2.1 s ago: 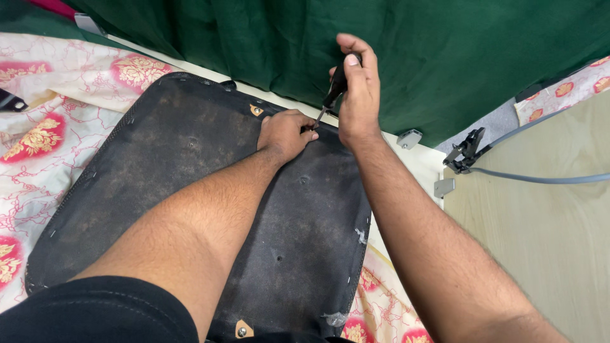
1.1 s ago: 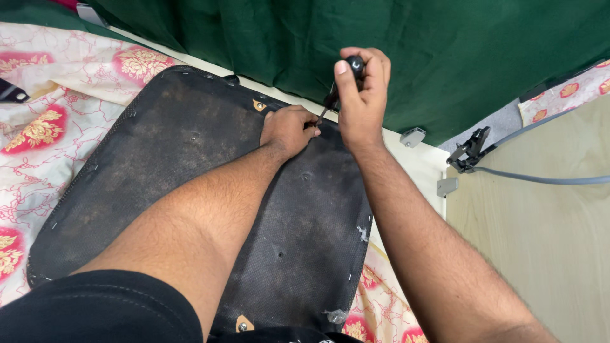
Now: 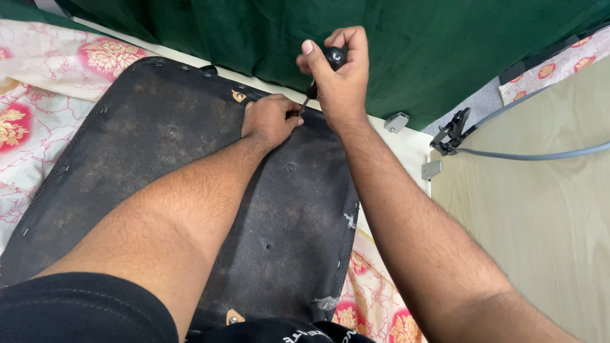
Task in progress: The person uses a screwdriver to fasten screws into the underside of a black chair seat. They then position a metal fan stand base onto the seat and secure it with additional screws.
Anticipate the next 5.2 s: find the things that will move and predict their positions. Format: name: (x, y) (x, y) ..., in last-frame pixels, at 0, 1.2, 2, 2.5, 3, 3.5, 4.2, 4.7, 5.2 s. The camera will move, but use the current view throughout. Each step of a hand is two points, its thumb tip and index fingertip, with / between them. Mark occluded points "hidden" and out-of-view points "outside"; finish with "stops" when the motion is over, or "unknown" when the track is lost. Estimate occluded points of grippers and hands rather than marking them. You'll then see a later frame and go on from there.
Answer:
right hand: (310, 42)/(331, 46) (321, 43)/(322, 32) (317, 34)/(324, 24) (319, 40)/(326, 24) (320, 35)/(326, 21) (319, 40)/(325, 25) (314, 35)/(332, 32) (311, 42)/(328, 35) (316, 42)/(326, 40)

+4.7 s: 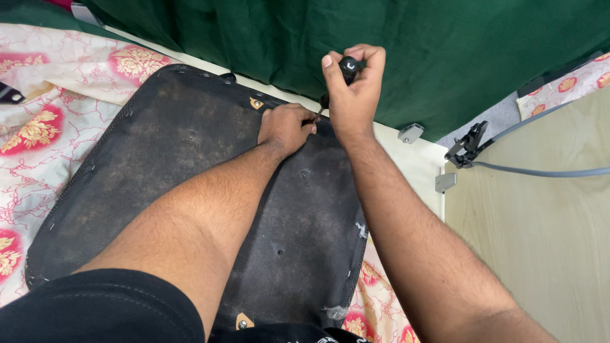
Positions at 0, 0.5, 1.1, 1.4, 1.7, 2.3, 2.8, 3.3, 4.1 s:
black-handled screwdriver: (329, 93) (335, 94) (328, 90) (331, 86) (333, 92) (357, 106) (312, 170) (267, 196) (269, 195)
left hand: (316, 127)/(316, 121) (315, 128)/(315, 121) (315, 127)/(315, 122) (316, 127)/(316, 122) (315, 130)/(315, 122) (309, 148)/(317, 122) (163, 105)/(152, 111) outside/(8, 127) (45, 215)/(63, 197)
right hand: (333, 59)/(349, 53) (338, 59)/(348, 58) (323, 88)/(331, 59) (328, 90)/(337, 53) (328, 93)/(343, 58) (355, 101)/(395, 78) (331, 163)/(364, 164) (277, 184)/(312, 173) (277, 184)/(311, 171)

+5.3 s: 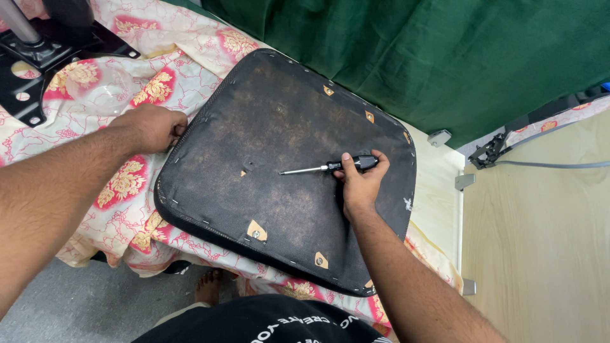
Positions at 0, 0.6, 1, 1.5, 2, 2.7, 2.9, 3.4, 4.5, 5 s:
black-handled screwdriver: (334, 166) (335, 169) (387, 165) (405, 177) (400, 178) (466, 135) (472, 122) (464, 119) (460, 116) (460, 114)
small silver screw: hidden (191, 107) (330, 126) (415, 135) (413, 139) (415, 142) (415, 142) (423, 139) stops
left hand: (175, 143)/(175, 137) (191, 110)/(189, 97) (328, 126)/(334, 118) (411, 137)/(422, 130) (410, 137)/(424, 133) (415, 145)/(421, 136) (415, 144)/(421, 134) (414, 144)/(420, 134) (420, 145)/(422, 136) (421, 143)/(422, 137)
right hand: (346, 155)/(371, 150) (347, 158)/(371, 151) (404, 157)/(428, 155) (417, 169)/(439, 166) (411, 168)/(431, 165) (473, 126)/(519, 113) (476, 115)/(524, 102) (459, 112)/(501, 89) (482, 88)/(486, 90) (477, 84)/(481, 91)

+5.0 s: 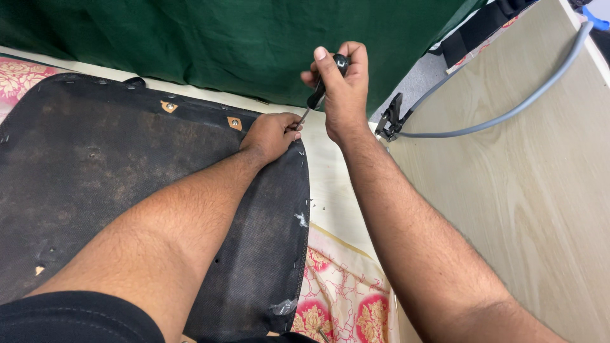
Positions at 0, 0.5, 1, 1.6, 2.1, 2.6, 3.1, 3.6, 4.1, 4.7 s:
right hand: (323, 50)/(335, 56) (324, 45)/(333, 47) (318, 50)/(335, 48) (329, 55)/(330, 43) (318, 52)/(324, 41) (321, 53)/(337, 48) (323, 55)/(343, 52) (325, 58)/(342, 55) (323, 62)/(337, 44) (324, 56)/(323, 47)

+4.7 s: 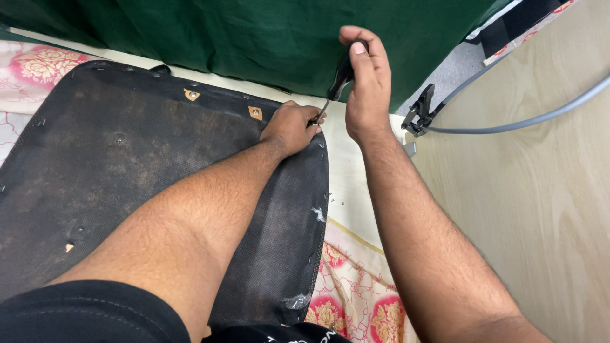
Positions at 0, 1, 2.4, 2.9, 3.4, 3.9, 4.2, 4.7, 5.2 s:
black-handled screwdriver: (338, 85) (338, 90) (337, 90) (340, 91) (338, 92) (341, 99) (336, 92) stops
right hand: (352, 44)/(352, 34) (347, 54)/(361, 41) (346, 46)/(362, 41) (346, 43)/(368, 45) (337, 52)/(357, 42) (346, 57)/(364, 54) (347, 64)/(352, 50) (342, 67)/(355, 47) (345, 61)/(359, 49)

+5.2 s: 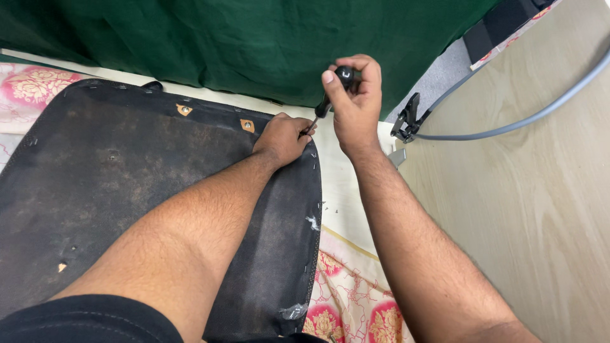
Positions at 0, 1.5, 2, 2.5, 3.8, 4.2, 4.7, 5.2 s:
black-handled screwdriver: (325, 105) (322, 98) (331, 101) (325, 101) (74, 265) (80, 256) (89, 262) (98, 290)
left hand: (309, 137)/(310, 131) (308, 138)/(311, 130) (306, 139)/(310, 132) (308, 140)/(310, 133) outside outside outside unknown
right hand: (331, 73)/(344, 62) (321, 83)/(322, 62) (331, 84)/(347, 67) (321, 95)/(339, 65) (64, 284)/(25, 283) (50, 281)/(23, 275) (60, 289)/(32, 284) (43, 289)/(47, 267)

